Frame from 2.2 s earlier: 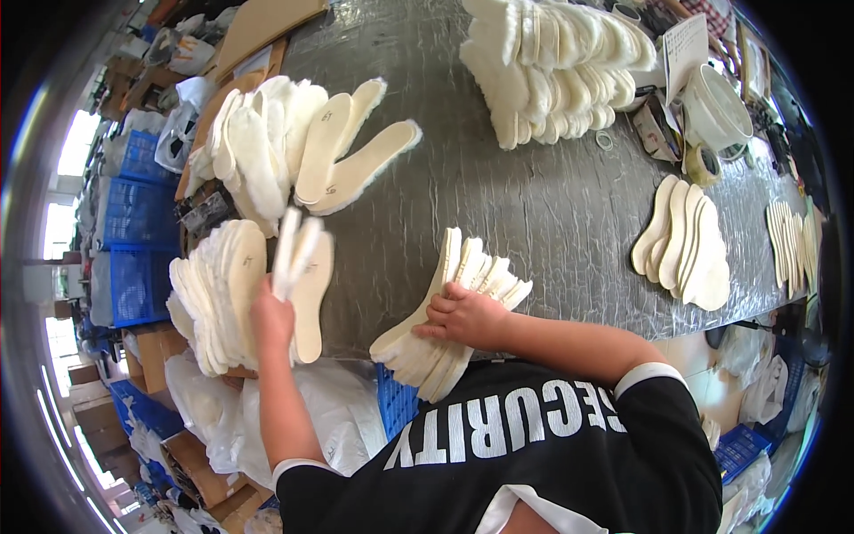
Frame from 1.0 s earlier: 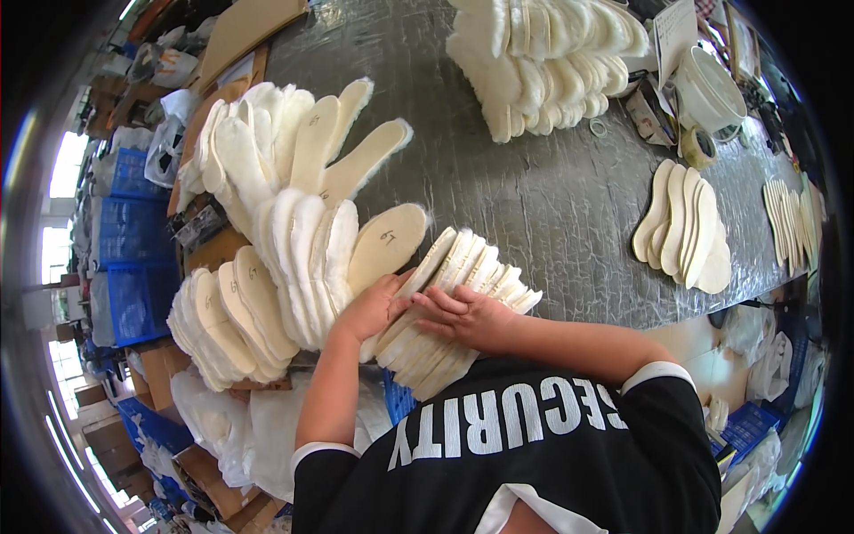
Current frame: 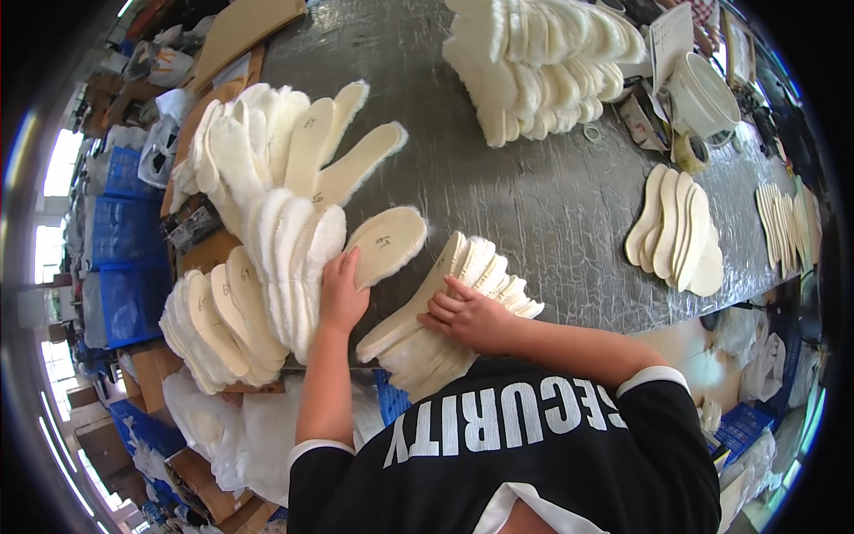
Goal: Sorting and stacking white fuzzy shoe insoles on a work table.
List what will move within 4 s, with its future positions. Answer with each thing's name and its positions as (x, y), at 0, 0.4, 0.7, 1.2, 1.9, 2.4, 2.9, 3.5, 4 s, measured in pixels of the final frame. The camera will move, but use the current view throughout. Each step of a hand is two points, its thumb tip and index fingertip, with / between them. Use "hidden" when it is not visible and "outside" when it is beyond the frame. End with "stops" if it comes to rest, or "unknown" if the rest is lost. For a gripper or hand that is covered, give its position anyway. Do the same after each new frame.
bundle of white fuzzy insoles: (451, 318) (476, 310) (485, 295) (484, 292) (485, 292) (485, 292) (489, 291) (485, 293) (482, 297)
pair of white fuzzy insoles: (411, 307) (435, 292) (442, 268) (446, 258) (438, 258) hidden hidden hidden hidden
left hand: (368, 284)/(352, 249) (433, 305)/(437, 292) (449, 281)/(444, 256) (452, 276)/(439, 233) (459, 303)/(448, 264) (449, 285)/(449, 264) (469, 323)/(463, 279) (474, 332)/(465, 292) (396, 273)/(387, 242)
right hand: (452, 330)/(421, 313) (468, 332)/(437, 318) (495, 324)/(467, 299) (499, 322)/(467, 300) (496, 324)/(471, 302) (496, 328)/(470, 307) (506, 330)/(484, 304) (506, 320)/(483, 290) (485, 315)/(453, 297)

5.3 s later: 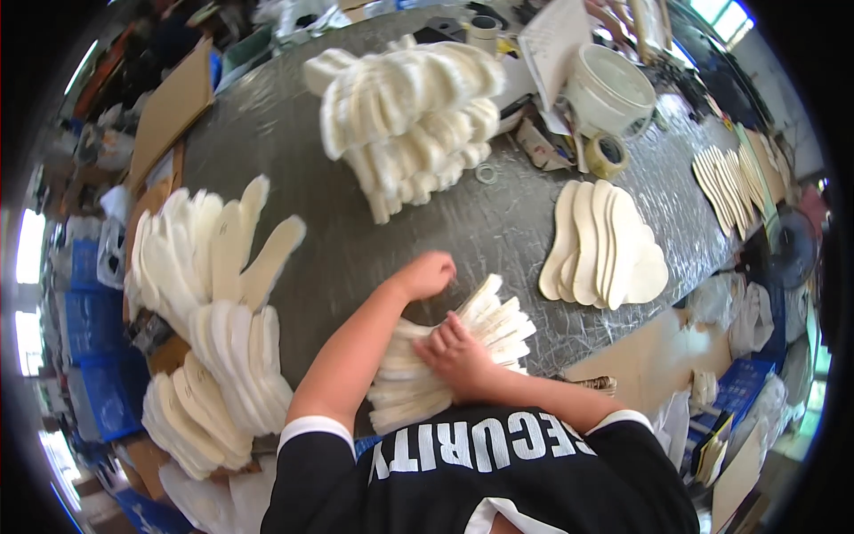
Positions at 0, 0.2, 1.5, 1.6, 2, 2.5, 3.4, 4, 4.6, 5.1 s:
thin rubber band: hidden (479, 175) (397, 265) (390, 272) hidden hidden hidden (334, 310) (332, 298) (384, 285)
left hand: (448, 286)/(454, 286) (481, 192)/(479, 192) (402, 268)/(399, 261) (396, 280)/(392, 272) (408, 365)/(413, 329) (399, 359)/(409, 342) (325, 303)/(354, 299) (330, 309)/(351, 298) (348, 306)/(335, 281) (399, 303)/(395, 276)
right hand: (447, 376)/(424, 341) (424, 372)/(407, 344) (429, 370)/(410, 339) (431, 370)/(412, 338) (455, 386)/(421, 354) (461, 387)/(408, 353) (509, 303)/(479, 261) (509, 313)/(497, 261) (489, 311)/(489, 274) (434, 303)/(430, 284)

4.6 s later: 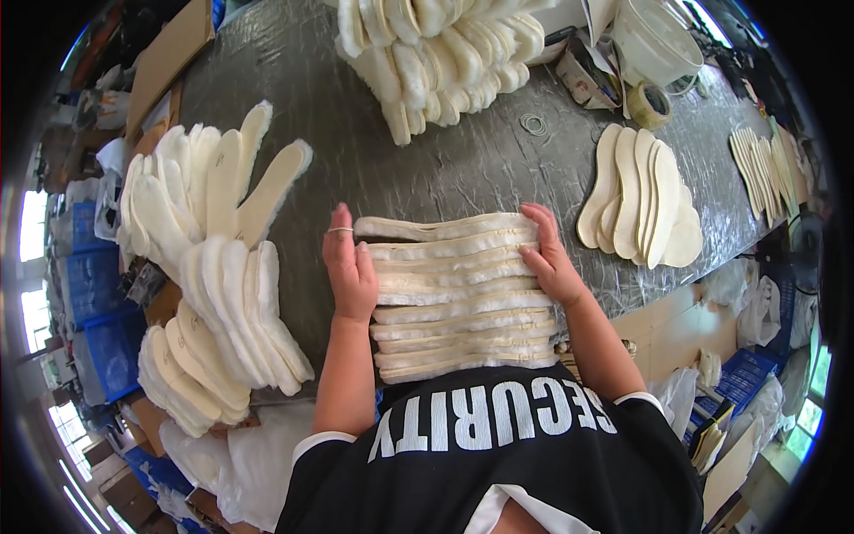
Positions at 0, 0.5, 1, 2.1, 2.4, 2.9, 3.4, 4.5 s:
bundle of white fuzzy insoles: (460, 296) (464, 295) (454, 301) (457, 315) (456, 317) (455, 318) (457, 311) (467, 294)
thin rubber band: (339, 230) (400, 215) (345, 225) (426, 259) (404, 283) (377, 323) (409, 315) hidden
left hand: (356, 239)/(342, 210) (417, 237)/(414, 205) (350, 229)/(354, 208) (416, 293)/(420, 271) (388, 287)/(380, 319) (380, 363)/(401, 353) (391, 320)/(400, 328) (401, 322)/(404, 305)
right hand: (520, 252)/(522, 210) (458, 238)/(454, 215) (440, 277)/(453, 257) (448, 319)/(444, 267) (451, 319)/(449, 270) (463, 318)/(466, 273) (480, 320)/(485, 281) (499, 306)/(505, 273)

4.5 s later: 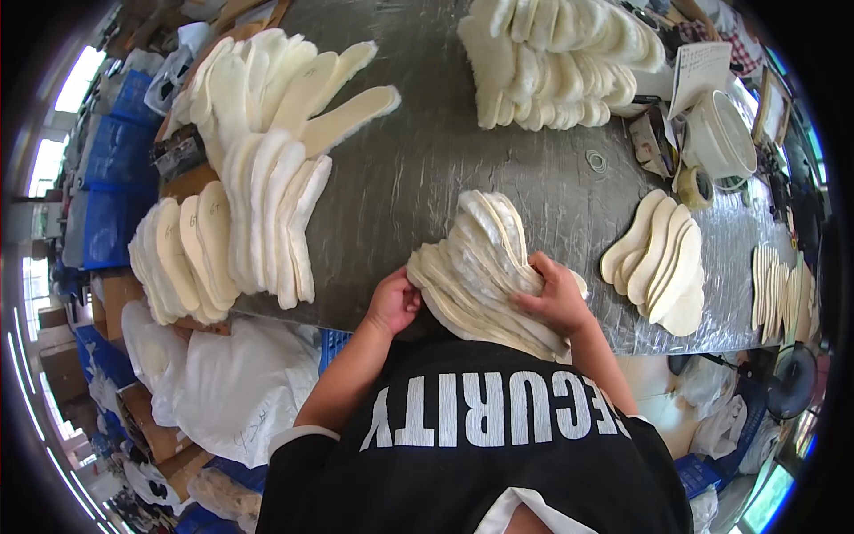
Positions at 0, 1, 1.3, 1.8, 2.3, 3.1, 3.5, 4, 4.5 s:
bundle of white fuzzy insoles: (487, 280) (499, 267) (514, 264) (518, 265) (517, 264) (499, 259) (498, 261) (507, 273) (517, 265)
thin rubber band: hidden (490, 283) (505, 277) (497, 280) (497, 278) (491, 269) (485, 259) (469, 264) (475, 262)
left hand: (415, 285)/(423, 271) (463, 319)/(468, 328) (470, 339)/(485, 316) (470, 272)/(474, 266) (478, 281)/(480, 275) (465, 308)/(464, 304) (462, 265)/(457, 262) (411, 186)/(431, 181) (477, 203)/(486, 155)
right hand: (514, 300)/(529, 274) (527, 264)/(542, 242) (538, 277)/(549, 226) (533, 283)/(545, 234) (530, 282)/(544, 234) (547, 295)/(548, 255) (587, 283)/(591, 262) (561, 300)/(572, 259) (560, 279)/(577, 239)

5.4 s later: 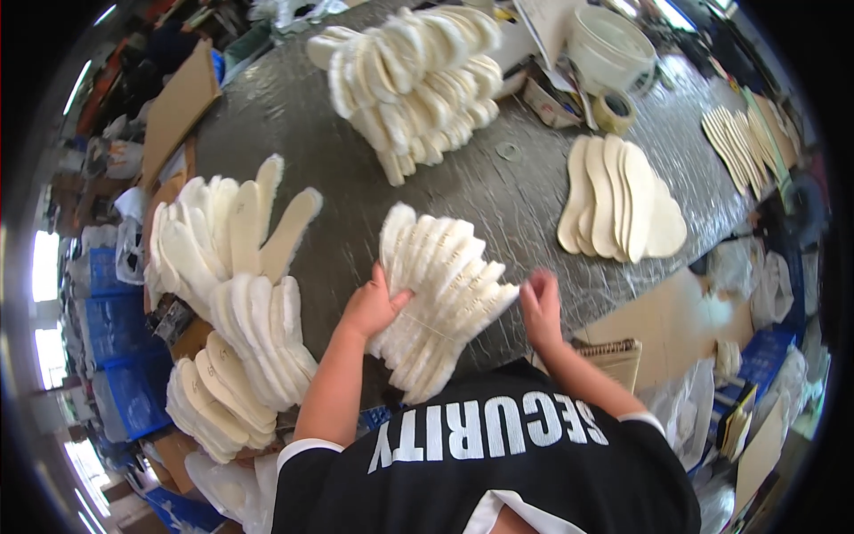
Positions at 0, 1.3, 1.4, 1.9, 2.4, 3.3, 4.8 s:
bundle of white fuzzy insoles: (434, 300) (321, 154) stops
bundle of white fuzzy insoles: (260, 336) (260, 336) (260, 336) (260, 336) (288, 332) (345, 312) (273, 181)
left hand: (407, 292)/(378, 264) (323, 210)/(303, 200) (334, 232)/(314, 218) (275, 362)/(271, 360) (282, 343)/(276, 339) (321, 312)/(314, 314) (274, 205)/(271, 198)
right hand: (516, 290)/(528, 278) (397, 242)/(392, 207) (403, 248)/(399, 214) (384, 312)/(376, 295) (307, 322)/(324, 288) (385, 282)/(396, 266) (306, 189)/(331, 132)

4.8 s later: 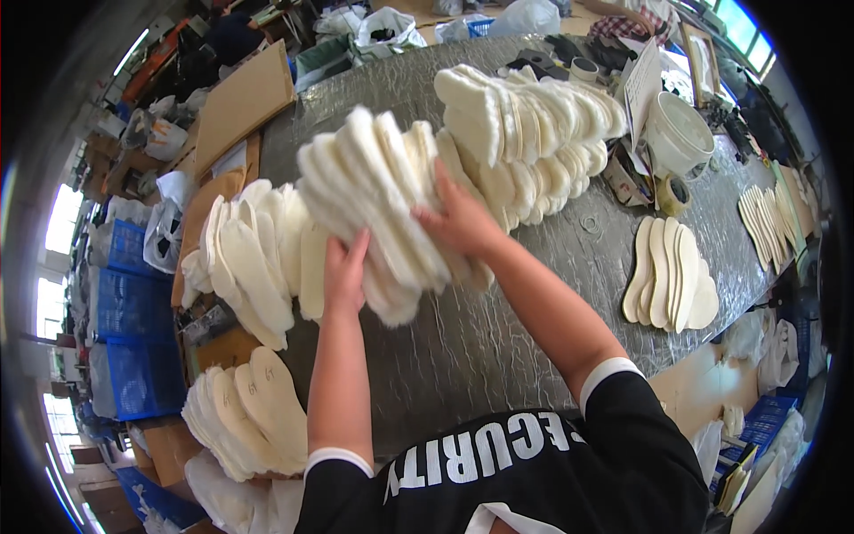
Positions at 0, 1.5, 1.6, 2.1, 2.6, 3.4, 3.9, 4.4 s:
bundle of white fuzzy insoles: (376, 211) (386, 194) stops
bundle of white fuzzy insoles: (227, 425) (227, 425) (227, 425) (234, 434) (242, 416) (361, 152) (399, 156) (403, 169)
small stack of cream insoles: (278, 400) (306, 388) (336, 393) (344, 406) (353, 396) (353, 396) (353, 396) (367, 396)
left hand: (365, 235)/(356, 226) (335, 408)/(298, 399) (366, 413)/(326, 392) (220, 440)/(219, 447) (239, 443)/(228, 434) (355, 173)/(353, 172) (407, 217)/(380, 209) (356, 394)/(347, 389)
right hand: (410, 228)/(437, 174) (380, 407)/(343, 397) (371, 394)/(331, 406) (385, 422)/(343, 411) (277, 438)/(280, 396) (426, 181)/(423, 126) (467, 314)/(457, 288) (411, 376)/(372, 365)

